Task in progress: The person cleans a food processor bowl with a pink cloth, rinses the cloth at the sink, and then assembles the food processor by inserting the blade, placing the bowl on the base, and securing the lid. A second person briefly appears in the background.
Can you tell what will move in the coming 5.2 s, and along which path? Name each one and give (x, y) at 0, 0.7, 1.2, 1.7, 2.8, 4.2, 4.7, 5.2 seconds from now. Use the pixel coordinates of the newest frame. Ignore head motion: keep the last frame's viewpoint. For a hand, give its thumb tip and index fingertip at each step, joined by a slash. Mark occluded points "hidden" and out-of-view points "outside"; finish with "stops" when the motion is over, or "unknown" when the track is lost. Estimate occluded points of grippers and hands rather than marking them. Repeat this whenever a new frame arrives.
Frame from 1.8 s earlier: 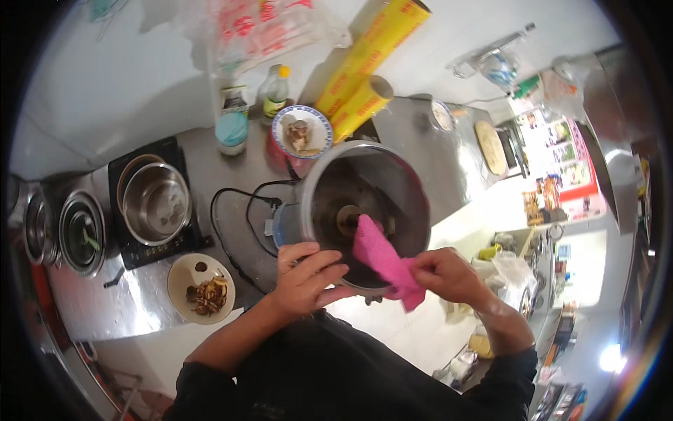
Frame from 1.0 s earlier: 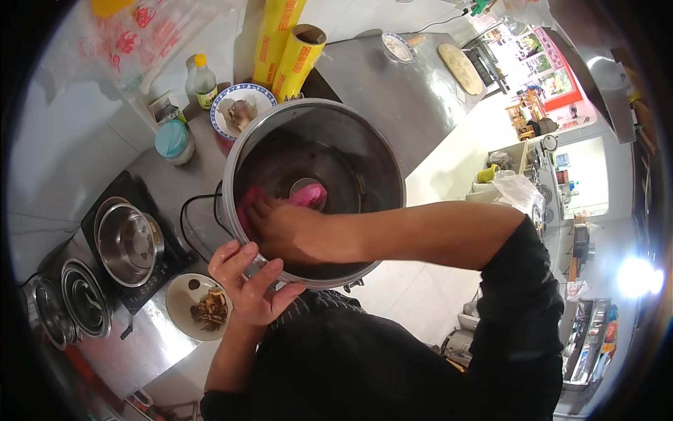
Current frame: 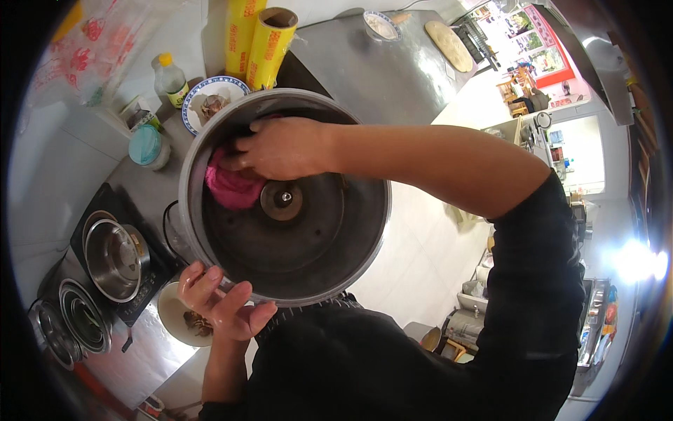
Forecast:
pink cloth: (233, 181) (310, 193) (297, 166) (279, 128) (266, 281) (324, 100) (438, 261) (457, 236)
left hand: (273, 309)/(245, 284) (278, 315)/(250, 289) (280, 321)/(251, 290) (282, 321)/(252, 292) (266, 304)/(216, 294) (293, 300)/(237, 277) (289, 305)/(235, 268) (258, 301)/(199, 271)
right hand: (263, 173)/(265, 165) (304, 167)/(320, 171) (243, 176)/(246, 170) (300, 130)/(295, 132) (269, 294)/(294, 302) (365, 148)/(372, 145) (445, 249)/(419, 234) (466, 217)/(457, 224)

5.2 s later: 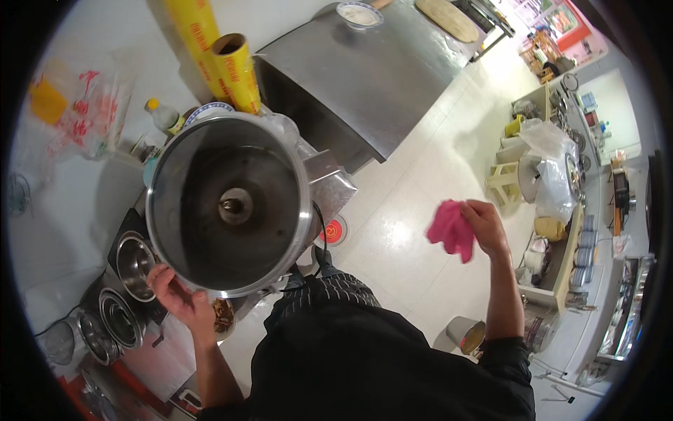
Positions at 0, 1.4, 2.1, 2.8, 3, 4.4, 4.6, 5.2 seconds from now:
pink cloth: (452, 227) (295, 196) (265, 293) (219, 224) (233, 214) (330, 281) (332, 280) (338, 278)
steel food processor with blue base: (236, 205) (224, 221) (232, 210) (269, 200) (258, 207) (243, 205) stops
black power cord: (322, 232) (322, 232) (322, 232) (322, 232) (322, 232) (322, 232) (322, 232) (293, 303)
left hand: (204, 293)/(164, 268) (186, 308)/(176, 286) (197, 301)/(169, 279) (227, 237)/(214, 224) (244, 229)/(233, 211) (313, 321)/(314, 303) (289, 300)/(291, 300) (271, 294)/(274, 293)
right hand: (461, 204)/(452, 213) (296, 199)/(296, 195) (266, 281)/(267, 284) (368, 219)/(360, 224) (324, 181)/(317, 169) (335, 271)/(331, 267) (364, 221)/(361, 222) (329, 281)/(328, 281)

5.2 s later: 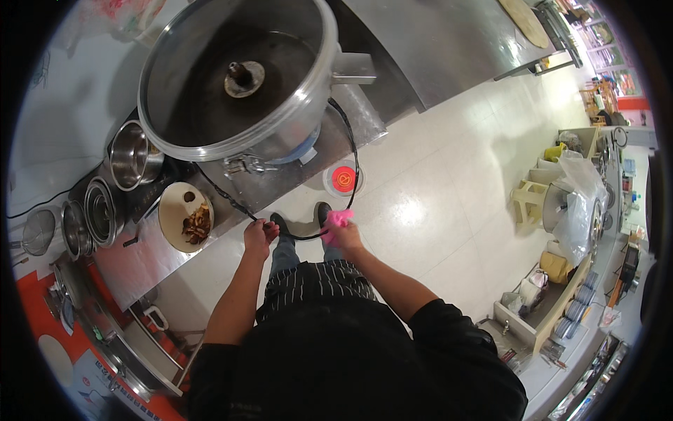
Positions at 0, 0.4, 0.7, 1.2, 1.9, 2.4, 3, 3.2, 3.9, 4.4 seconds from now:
pink cloth: (336, 223) (310, 257) (229, 290) (160, 359) (119, 395) (130, 373) (136, 378) (133, 375) (130, 360) (135, 362)
left hand: (260, 220)/(263, 220) (268, 218)/(264, 214) (225, 308)/(219, 277) (158, 379)/(158, 376) (129, 410)/(128, 407) (142, 385)/(143, 382) (128, 368)/(128, 369) (124, 365)/(123, 366) (134, 373)/(132, 367) (138, 369)/(137, 367)
right hand: (326, 223)/(325, 223) (314, 236)/(297, 252) (232, 294)/(221, 284) (159, 346)/(163, 345) (104, 384)/(102, 384) (118, 368)/(118, 367) (129, 375)/(129, 376) (128, 366)/(129, 368) (122, 346)/(122, 346) (129, 349)/(129, 344)

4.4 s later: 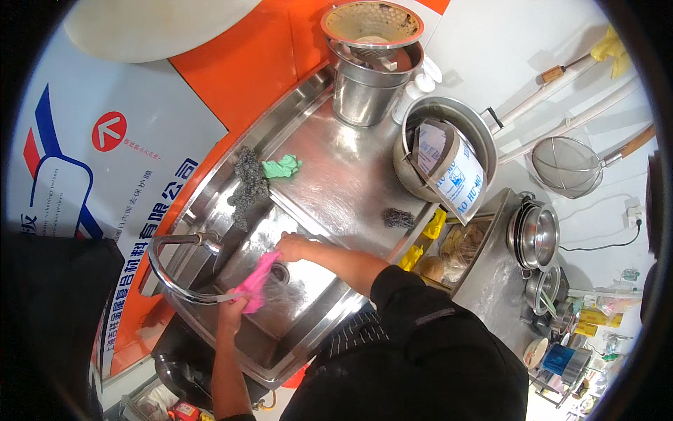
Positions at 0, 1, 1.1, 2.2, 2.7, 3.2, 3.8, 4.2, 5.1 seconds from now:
pink cloth: (256, 282) (264, 286) (262, 283) (251, 278) (253, 281) (253, 285) (256, 286) (246, 301) (254, 290)
left hand: (247, 298)/(241, 285) (246, 282)/(256, 269) (248, 278)/(258, 268) (258, 286)/(245, 284) (248, 290)/(244, 286) (247, 291)/(246, 288) (246, 293)/(242, 293) (234, 292)/(238, 290) (242, 297)/(257, 285)
right hand: (279, 265)/(281, 255) (249, 328)/(251, 323) (253, 318)/(257, 316) (261, 274)/(261, 272) (272, 284)/(269, 277) (265, 285)/(263, 282) (264, 283)/(267, 277) (261, 301)/(264, 296) (256, 294)/(252, 293)

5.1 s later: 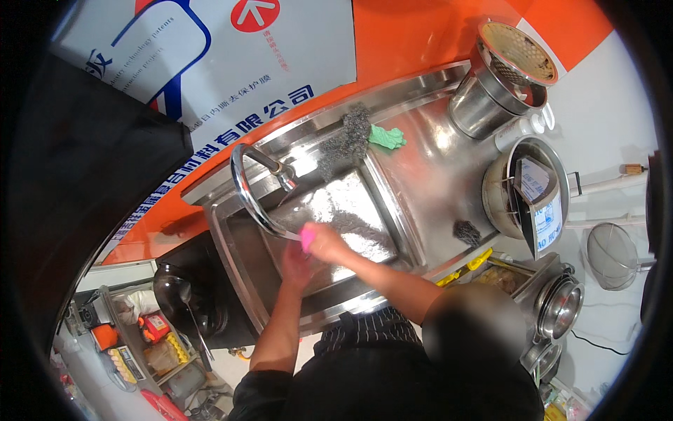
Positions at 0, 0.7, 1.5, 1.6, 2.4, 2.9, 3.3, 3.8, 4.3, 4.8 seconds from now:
pink cloth: (306, 241) (306, 260) (292, 242) (296, 243) (311, 250) (315, 259) (316, 260) (317, 261) (318, 263) (307, 278)
left hand: (290, 243)/(308, 238) (289, 244)/(295, 241) (282, 241)/(292, 236) (292, 238)/(310, 231) (294, 234)/(303, 234) (341, 238)/(336, 252) (339, 247)/(331, 247) (344, 244)/(343, 243) (329, 240)/(334, 245) (334, 257)/(329, 259)
right hand: (309, 246)/(305, 243) (302, 233)/(313, 236) (300, 245)/(293, 231) (306, 250)/(299, 233) (319, 237)/(317, 236) (306, 295)/(310, 290) (304, 288)/(307, 284) (341, 227)/(325, 239) (310, 304)/(312, 298) (298, 299)/(298, 296)

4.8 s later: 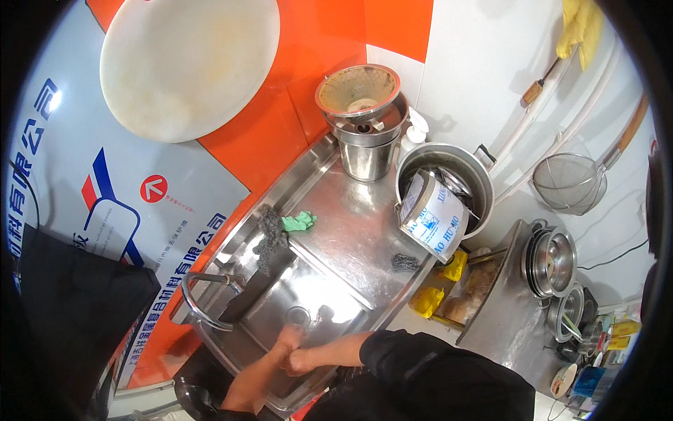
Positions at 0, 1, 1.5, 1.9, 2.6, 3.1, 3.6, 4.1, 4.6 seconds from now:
pink cloth: (278, 353) (282, 372) (375, 403) outside hidden hidden hidden hidden hidden
left hand: (304, 331)/(302, 333) (263, 359)/(263, 353) (363, 405)/(366, 384) outside unknown
right hand: (291, 373)/(290, 371) (249, 406)/(249, 396) (379, 413)/(370, 405) outside unknown

